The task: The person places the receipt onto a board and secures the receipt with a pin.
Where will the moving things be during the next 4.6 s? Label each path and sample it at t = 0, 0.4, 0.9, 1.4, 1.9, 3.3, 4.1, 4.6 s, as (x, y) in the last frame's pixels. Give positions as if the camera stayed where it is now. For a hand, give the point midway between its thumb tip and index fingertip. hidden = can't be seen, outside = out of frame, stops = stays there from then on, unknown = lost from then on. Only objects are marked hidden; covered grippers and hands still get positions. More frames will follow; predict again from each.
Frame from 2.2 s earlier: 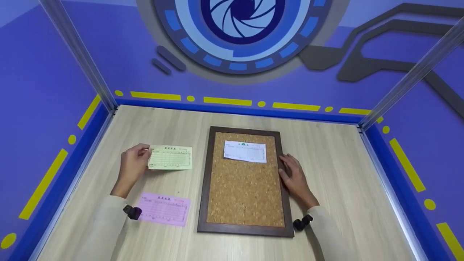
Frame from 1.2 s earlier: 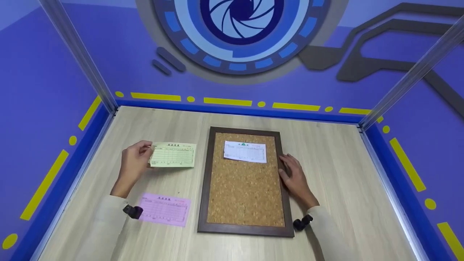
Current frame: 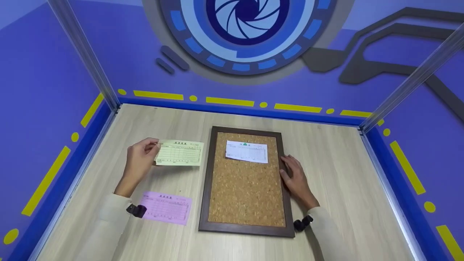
light green receipt: (179, 153) (181, 155) (186, 154) (192, 154) (197, 153) (217, 156) (229, 159) (233, 161)
left hand: (163, 146) (165, 148) (170, 147) (176, 147) (182, 146) (201, 147) (213, 151) (216, 152)
right hand: (283, 166) (283, 166) (284, 166) (284, 166) (276, 166) (255, 169) (252, 170) (256, 173)

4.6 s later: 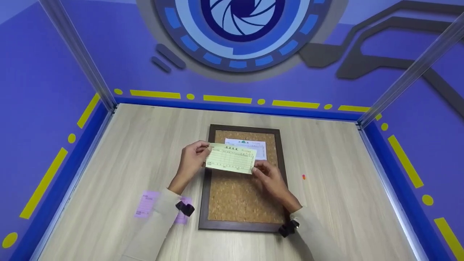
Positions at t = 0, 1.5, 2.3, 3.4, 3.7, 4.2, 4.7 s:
light green receipt: (231, 159) (245, 163) (251, 168) (246, 171) stops
left hand: (214, 150) (227, 157) (232, 164) (227, 164) stops
right hand: (254, 170) (269, 173) (274, 177) (271, 181) stops

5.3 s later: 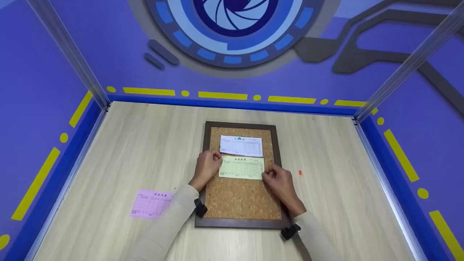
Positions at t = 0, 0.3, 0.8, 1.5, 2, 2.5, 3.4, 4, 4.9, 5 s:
right hand: (267, 177) (265, 174) (265, 174) (266, 173) (275, 170) (285, 170) (298, 172) stops

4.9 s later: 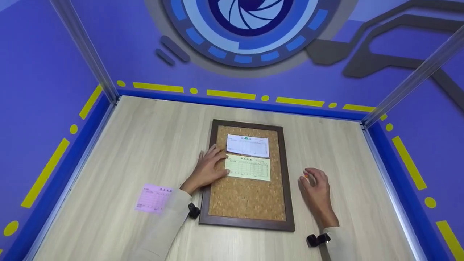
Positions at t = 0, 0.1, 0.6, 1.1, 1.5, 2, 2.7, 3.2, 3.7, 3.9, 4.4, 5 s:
orange push pin: (307, 175) (307, 175) (307, 175) (306, 175) (306, 174) (308, 174) (309, 175) (309, 175) (309, 175) (309, 175) (310, 173) (306, 165)

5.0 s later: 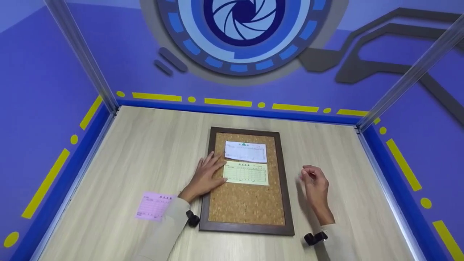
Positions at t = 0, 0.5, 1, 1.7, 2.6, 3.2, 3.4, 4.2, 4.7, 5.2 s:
orange push pin: (303, 169) (293, 165) (285, 164) (275, 163) (262, 163) (258, 163) (257, 163) (253, 165) (249, 164) (247, 164)
right hand: (305, 173) (295, 171) (287, 170) (279, 169) (264, 169) (260, 168) (259, 168) (256, 170) (252, 169) (250, 168)

